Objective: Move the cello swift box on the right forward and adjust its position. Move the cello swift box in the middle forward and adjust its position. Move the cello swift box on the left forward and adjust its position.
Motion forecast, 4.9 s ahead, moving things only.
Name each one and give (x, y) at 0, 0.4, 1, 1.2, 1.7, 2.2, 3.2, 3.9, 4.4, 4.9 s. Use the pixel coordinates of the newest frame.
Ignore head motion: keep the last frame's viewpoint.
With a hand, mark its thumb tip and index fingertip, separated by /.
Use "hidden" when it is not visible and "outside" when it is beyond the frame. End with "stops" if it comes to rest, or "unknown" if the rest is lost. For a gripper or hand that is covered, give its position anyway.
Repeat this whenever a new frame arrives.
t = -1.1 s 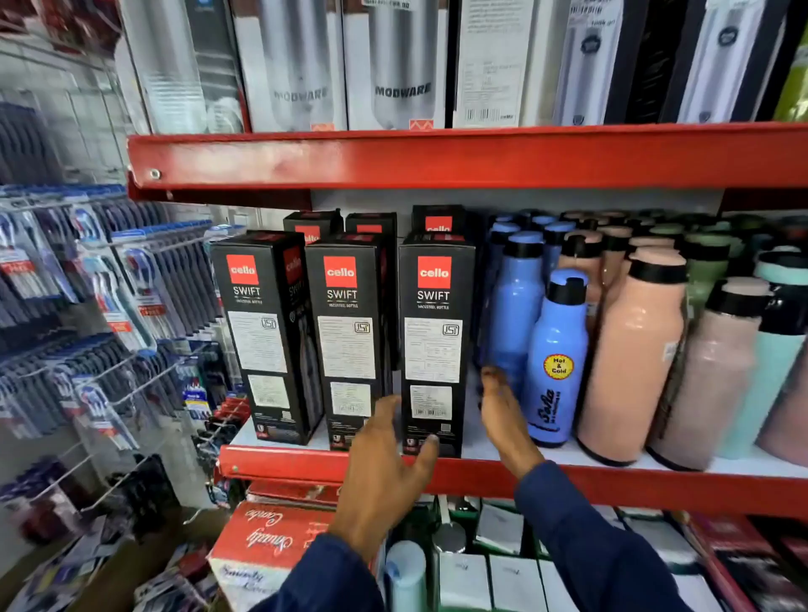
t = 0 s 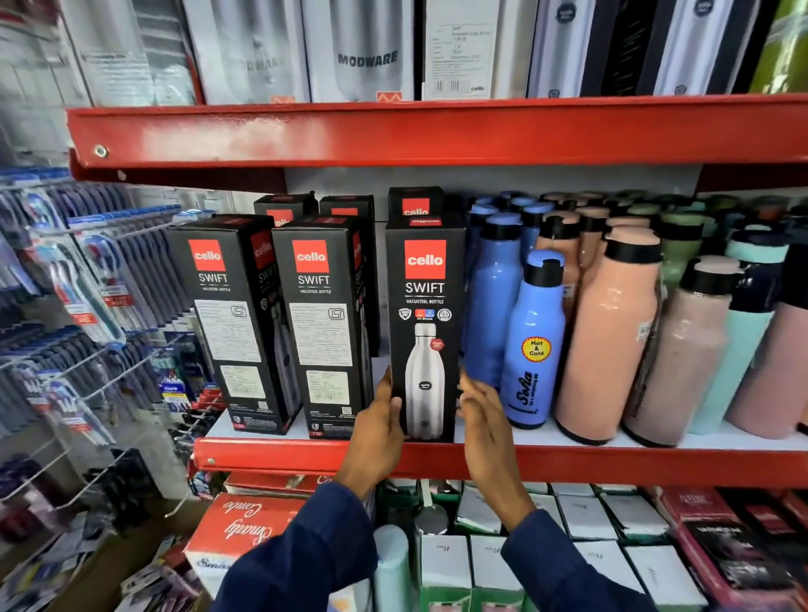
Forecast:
black Cello Swift bottle box: (323, 328) (323, 328) (321, 323) (298, 316) (294, 311) (336, 327) (325, 330) stops
left hand: (395, 396)/(390, 365) (339, 410)/(340, 385) (334, 399)/(295, 355) (345, 400)/(283, 354) (296, 398)/(284, 339) (316, 395)/(304, 352) (252, 381)/(219, 335) (216, 373)/(229, 330) (223, 412)/(226, 384) (221, 426)/(220, 407)
right hand: (466, 398)/(460, 372) (460, 404)/(447, 385) (364, 393)/(364, 357) (361, 394)/(351, 361) (336, 380)/(347, 345) (354, 405)/(366, 365) (259, 387)/(257, 355) (250, 393)/(268, 354) (266, 425)/(271, 388) (266, 438)/(269, 407)

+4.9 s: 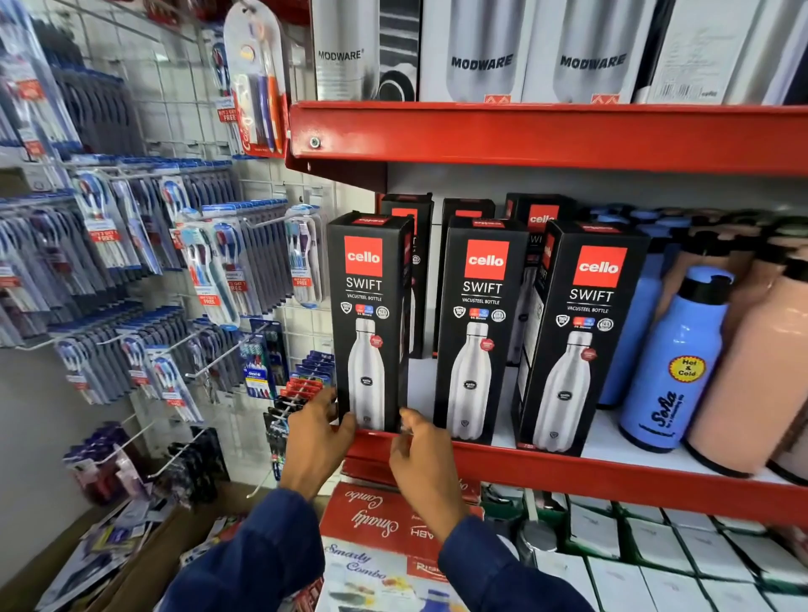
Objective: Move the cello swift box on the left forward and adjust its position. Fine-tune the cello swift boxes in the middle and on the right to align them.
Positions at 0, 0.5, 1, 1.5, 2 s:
left hand: (349, 415)/(346, 397) (351, 415)/(351, 385) (456, 435)/(424, 395) (448, 440)/(419, 408) (485, 436)/(486, 409)
right hand: (400, 432)/(397, 401) (450, 442)/(439, 423) (489, 440)/(501, 414) (489, 446)/(490, 423) (561, 453)/(559, 439)

